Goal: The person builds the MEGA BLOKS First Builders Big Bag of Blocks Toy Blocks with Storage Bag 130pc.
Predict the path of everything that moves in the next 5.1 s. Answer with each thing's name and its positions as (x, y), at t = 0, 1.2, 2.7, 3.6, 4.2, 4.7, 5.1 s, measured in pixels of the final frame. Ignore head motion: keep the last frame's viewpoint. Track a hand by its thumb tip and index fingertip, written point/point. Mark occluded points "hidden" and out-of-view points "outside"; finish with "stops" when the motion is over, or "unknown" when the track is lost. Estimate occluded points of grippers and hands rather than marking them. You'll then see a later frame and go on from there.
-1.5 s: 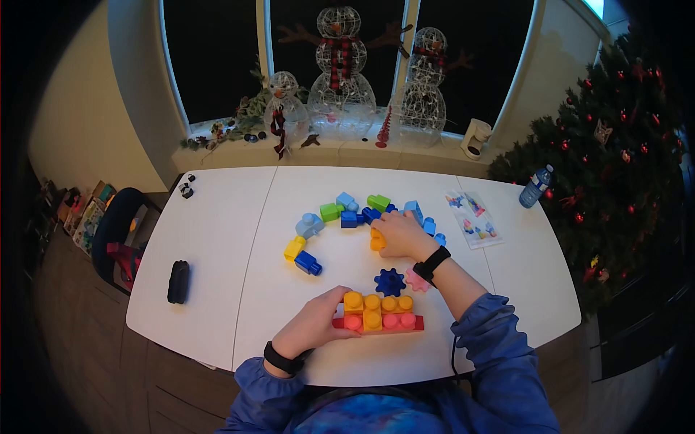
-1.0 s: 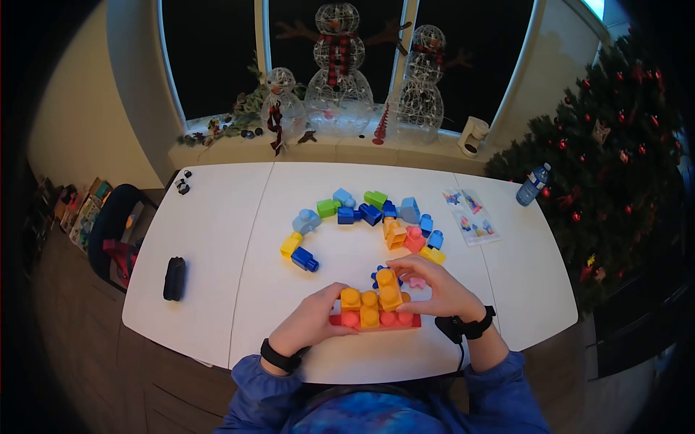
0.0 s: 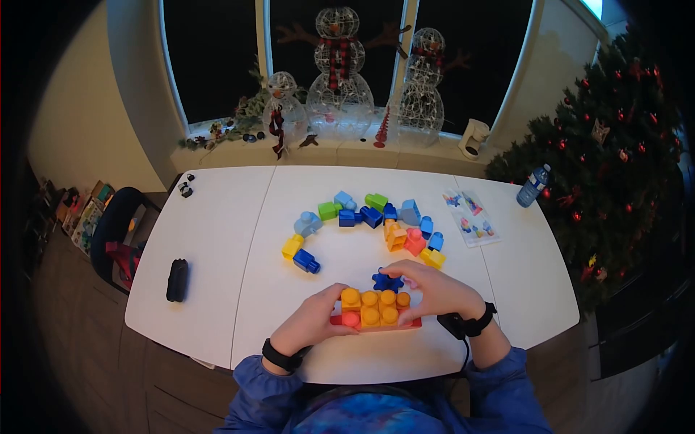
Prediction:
orange single-stud block: (391, 228) (384, 224) (405, 291) stops
orange two-stud block: (396, 240) (396, 240) (391, 242) (378, 296) (376, 289) stops
light blue block with peg: (307, 224) (307, 224) (307, 224) (307, 224) (310, 223) (322, 228) (352, 307)
left hand: (359, 332)/(350, 293) (358, 332)/(351, 290) (358, 332)/(350, 291) (358, 331)/(349, 292) (314, 236)/(301, 209) (314, 242)/(308, 225) (334, 319)/(341, 296)
right hand: (392, 314)/(386, 269) (384, 229)/(386, 210) (391, 251)/(396, 231) (380, 302)/(375, 286) (408, 296)/(405, 282) stops

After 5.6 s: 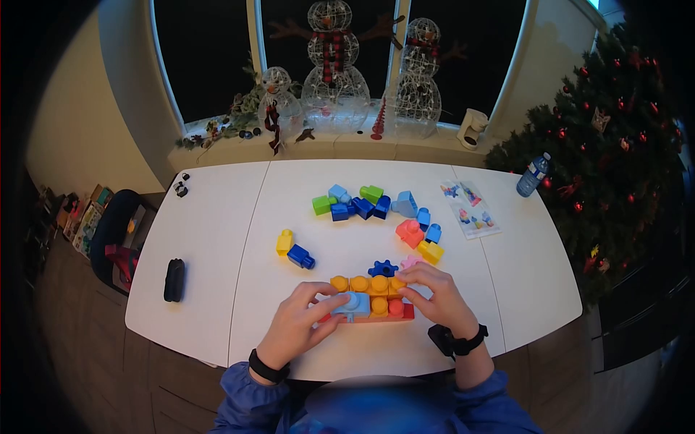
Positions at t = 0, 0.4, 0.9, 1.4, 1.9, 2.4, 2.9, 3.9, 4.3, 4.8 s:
pink block with peg: (409, 232) (408, 231) (411, 275) (388, 301) stops
yellow single-stud block: (285, 242) (285, 242) (285, 242) (285, 242) (285, 242) (285, 237) (312, 253) (336, 277) stops
dark blue single-stud block: (301, 257) (301, 257) (301, 257) (301, 257) (301, 257) (301, 257) (301, 257) (302, 258) (342, 246) (364, 269)
left hand: (338, 320)/(347, 298) (338, 319)/(343, 298) (339, 319)/(344, 298) (341, 319)/(349, 297) (335, 314)/(342, 294) (291, 237)/(279, 227) (309, 269)/(304, 234) (290, 266)/(306, 247) (337, 264)/(336, 231) (347, 310)/(337, 254)
right hand: (400, 291)/(398, 276) (410, 232)/(414, 221) (422, 275)/(418, 256) (393, 312)/(397, 298) (392, 312)/(394, 299) (391, 310)/(394, 298) (390, 311)/(392, 297) (390, 311)/(392, 298) (371, 281)/(371, 241) (371, 280)/(366, 252)

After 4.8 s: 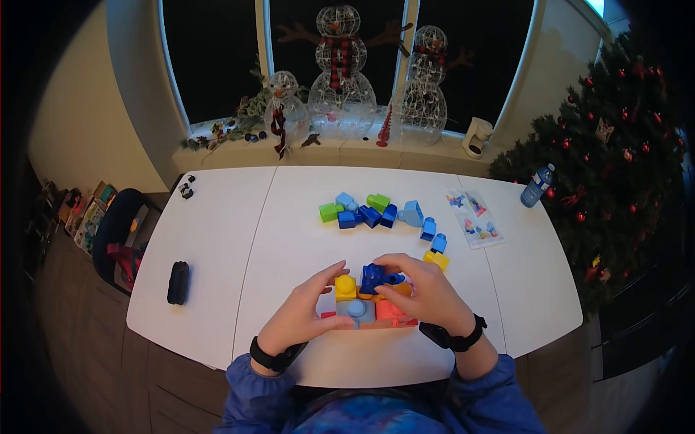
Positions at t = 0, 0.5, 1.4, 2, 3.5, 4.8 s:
dark blue single-stud block: (389, 216) (389, 216) (387, 217) (397, 233) (389, 281) (389, 281)
yellow single-stud block: (437, 259) (437, 259) hidden hidden (436, 257) (410, 280)
right hand: (380, 290)/(375, 262) (390, 277)/(380, 263) (386, 225)/(385, 216) (399, 245)/(397, 219) (438, 268)/(438, 244) (414, 292)/(408, 272)

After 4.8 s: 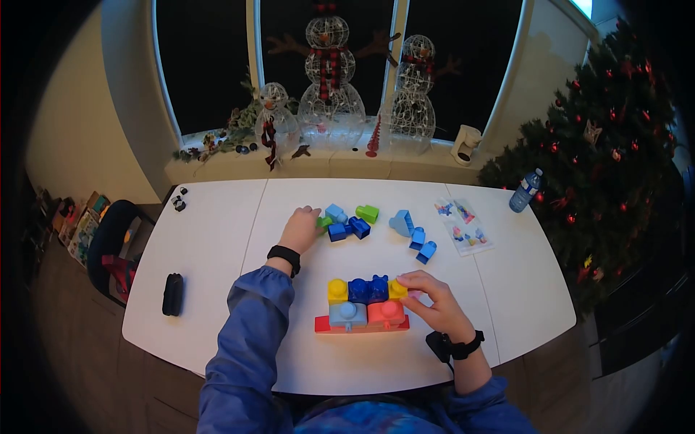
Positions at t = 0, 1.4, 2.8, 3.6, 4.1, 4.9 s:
green single-stud block: (324, 224) (337, 283) stops
dark blue single-stud block: (359, 228) (359, 228) (361, 277) stops
dark blue single-stud block: (339, 231) (339, 231) (339, 231) (339, 234) (361, 228) (380, 280)
left hand: (320, 229)/(320, 214) (342, 313)/(334, 266) (352, 320)/(337, 273) unknown
right hand: (403, 300)/(396, 280) (405, 301)/(395, 284) (370, 288)/(361, 258) (347, 239)/(338, 226) (365, 237)/(356, 216) (382, 296)/(372, 268)

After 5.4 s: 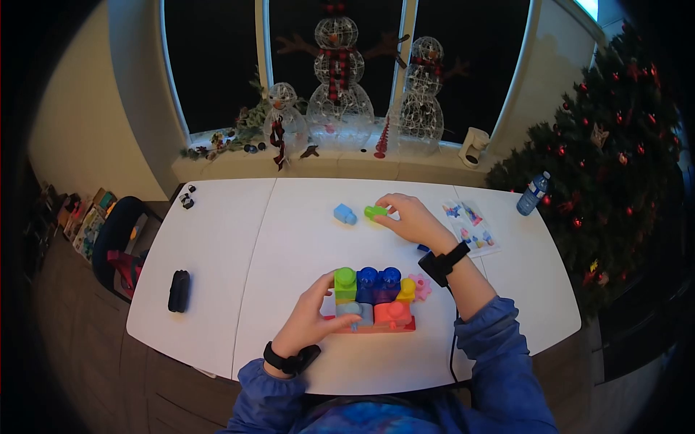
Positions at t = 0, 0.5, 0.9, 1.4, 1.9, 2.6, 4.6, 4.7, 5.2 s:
green single-stud block: (376, 214) (372, 214) (412, 237) (412, 283) stops
right hand: (376, 221)/(377, 207) (377, 217)/(370, 206) (414, 253)/(415, 214) (411, 295)/(409, 267) stops

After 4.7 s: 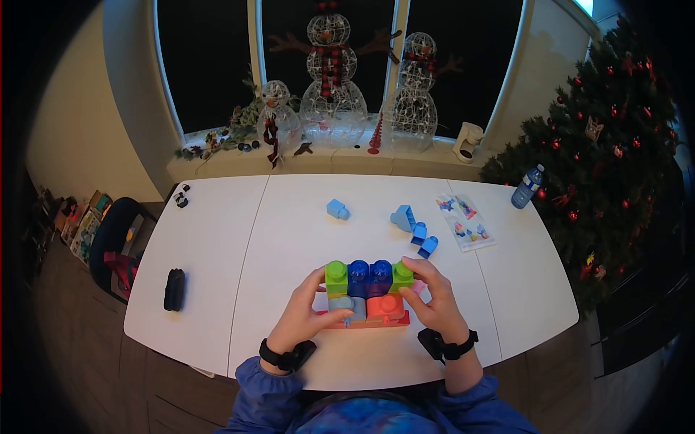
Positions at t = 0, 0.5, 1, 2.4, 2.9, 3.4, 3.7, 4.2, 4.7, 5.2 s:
sky blue single-stud block: (428, 247) (428, 247) (428, 247) (383, 248) (361, 265) stops
sky blue single-stud block: (419, 232) (419, 232) (419, 232) (419, 232) (419, 232) (421, 228) (414, 207) (384, 263) stops
light blue rounded block: (403, 218) (403, 218) (403, 218) (403, 218) (403, 218) (403, 218) (403, 218) (403, 218) (398, 215) (401, 195)
right hand: (402, 289)/(402, 259) (402, 288)/(402, 260) (402, 289)/(402, 259) (378, 261)/(381, 224) (366, 271)/(359, 233) (414, 233)/(426, 222) (415, 225)/(419, 200) (389, 283)/(385, 241) (396, 221)/(396, 198) (402, 208)/(410, 169)

